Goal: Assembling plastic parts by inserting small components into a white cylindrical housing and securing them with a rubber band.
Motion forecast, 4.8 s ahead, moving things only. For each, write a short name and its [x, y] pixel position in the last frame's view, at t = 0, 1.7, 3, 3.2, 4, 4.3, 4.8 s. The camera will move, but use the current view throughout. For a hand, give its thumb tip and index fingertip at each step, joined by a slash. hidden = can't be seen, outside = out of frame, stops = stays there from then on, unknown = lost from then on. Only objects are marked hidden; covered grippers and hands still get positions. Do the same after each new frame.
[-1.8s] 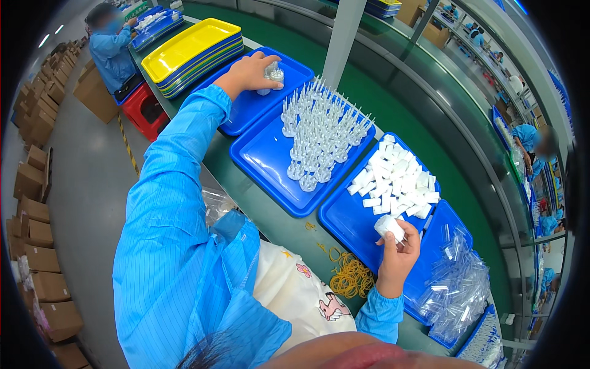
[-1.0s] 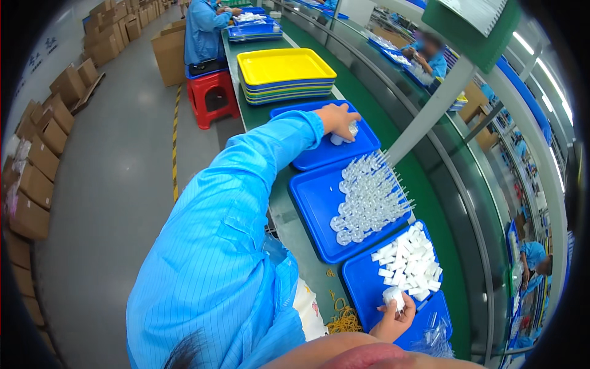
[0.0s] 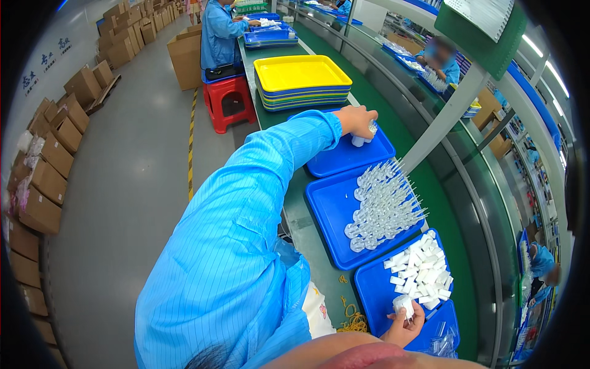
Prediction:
bunch of white cylindrical assemblies: [365, 134] [401, 135] [391, 123] stops
white cylindrical housing with pins: [404, 306] [395, 312] [399, 309] [398, 307] [404, 270] [392, 291] [389, 285]
left hand: [370, 138]/[374, 120] [400, 145]/[411, 119] [378, 129]/[379, 108] [371, 243]/[394, 224] [392, 270]/[409, 258] [380, 291]/[398, 283] [386, 272]/[395, 274]
right hand: [403, 308]/[415, 302] [391, 313]/[404, 308] [393, 313]/[408, 306] [386, 312]/[402, 308] [404, 304]/[417, 297] [403, 299]/[408, 294] [439, 335]/[446, 331]

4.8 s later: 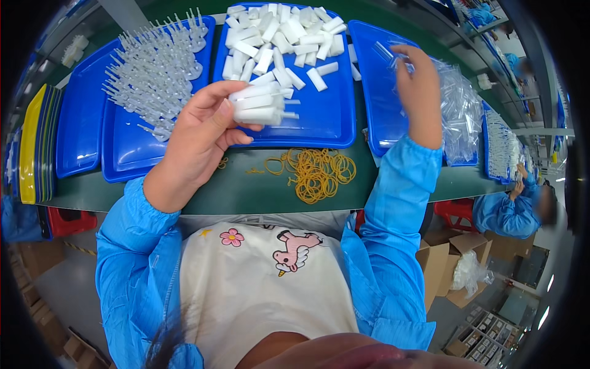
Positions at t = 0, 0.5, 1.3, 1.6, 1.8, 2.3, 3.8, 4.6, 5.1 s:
white cylindrical housing with pins: [258, 104] [262, 100] [263, 102] [261, 101] [263, 102] [269, 111] [265, 133] [258, 95] [261, 101]
clear plastic sleeve: hidden [397, 72] [320, 82] [320, 85] [317, 91] [313, 104] [294, 116] [263, 99] [269, 111]
left hand: [231, 104]/[248, 87] [243, 110]/[251, 84] [247, 113]/[251, 84] [247, 115]/[254, 83] [249, 120]/[258, 87] [253, 136]/[262, 102] [266, 175]/[272, 116] [245, 110]/[246, 76] [242, 110]/[252, 82]
right hand: [395, 64]/[395, 53] [395, 84]/[399, 74] [343, 88]/[341, 78] [334, 94]/[333, 72] [334, 95]/[329, 78] [328, 101]/[321, 94] [291, 131]/[307, 98] [398, 61]/[402, 51] [398, 64]/[396, 51]

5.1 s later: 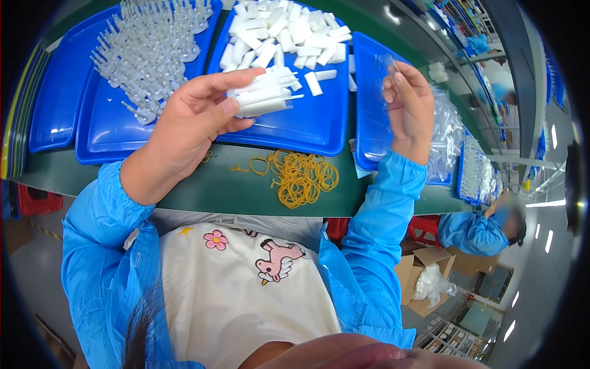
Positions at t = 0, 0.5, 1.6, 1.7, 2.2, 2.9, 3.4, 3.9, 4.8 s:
white cylindrical housing with pins: [258, 95] [256, 96] [264, 117] [265, 120] [266, 113] [262, 121] [262, 117] [272, 133] [267, 127]
clear plastic sleeve: [390, 66] [331, 93] [310, 110] [311, 111] [303, 107] [278, 125] [276, 119] [277, 130] [273, 120]
left hand: [238, 102]/[252, 74] [237, 106]/[246, 81] [251, 139]/[271, 109] [251, 140]/[269, 110] [255, 142]/[271, 108] [259, 162]/[268, 123] [254, 150]/[268, 109] [242, 129]/[265, 115] [236, 112]/[260, 105]
right hand: [394, 79]/[394, 67] [342, 104]/[346, 85] [320, 119]/[324, 96] [317, 122]/[321, 100] [306, 119]/[317, 86] [279, 135]/[290, 103] [290, 136]/[299, 98] [302, 158]/[315, 133] [294, 155]/[310, 133]

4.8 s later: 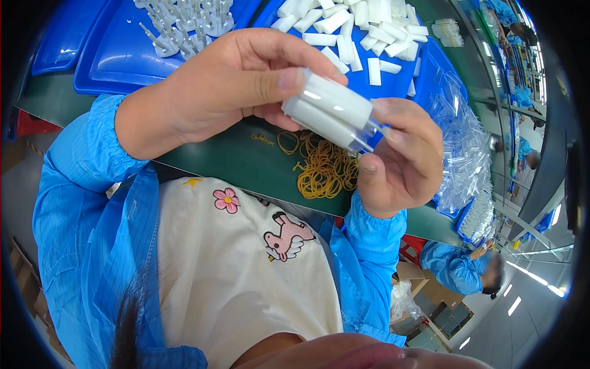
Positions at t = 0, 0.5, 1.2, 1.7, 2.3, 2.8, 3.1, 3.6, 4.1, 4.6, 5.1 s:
white cylindrical housing with pins: [329, 110] [327, 101] [327, 106] [331, 82] [329, 86] [326, 91] [328, 93] [325, 97] [325, 95] [324, 90] [325, 86]
clear plastic sleeve: hidden hidden hidden [437, 97] [406, 97] [384, 109] [384, 106] [378, 109] [355, 101] [331, 99] [329, 100]
left hand: [303, 79]/[325, 78] [307, 62]/[325, 69] [302, 72]/[322, 76] [308, 73]/[337, 54] [303, 93]/[329, 62] [298, 116]/[317, 75] [301, 119]/[328, 85] [301, 122]/[331, 90] [299, 133]/[319, 93] [297, 127]/[319, 91] [304, 82]/[324, 53]
right hand: [347, 152]/[376, 136] [338, 142]/[369, 128] [344, 148]/[372, 132] [433, 99]/[441, 88] [424, 109]/[433, 93] [396, 125]/[411, 107] [389, 122]/[409, 109] [387, 121]/[400, 103] [358, 110]/[391, 88] [335, 108]/[365, 74] [431, 106]/[439, 100]

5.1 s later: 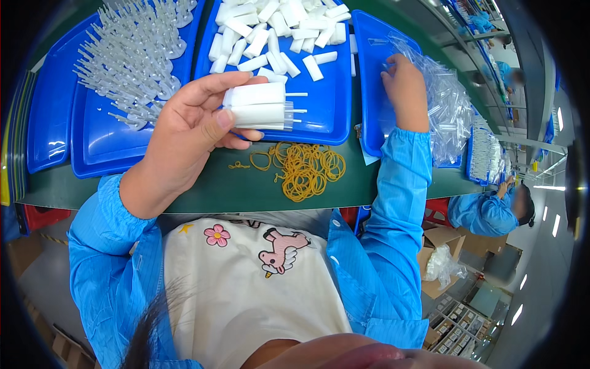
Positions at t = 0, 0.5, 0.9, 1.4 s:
clear plastic sleeve: [389, 67] [336, 79] [324, 94] [314, 101]
left hand: [233, 112]/[249, 78] [237, 117]/[245, 87] [238, 128]/[245, 96] [247, 132]/[259, 103]
right hand: [386, 72]/[392, 62] [346, 86]/[350, 63] [333, 103]/[340, 81] [320, 111]/[333, 85]

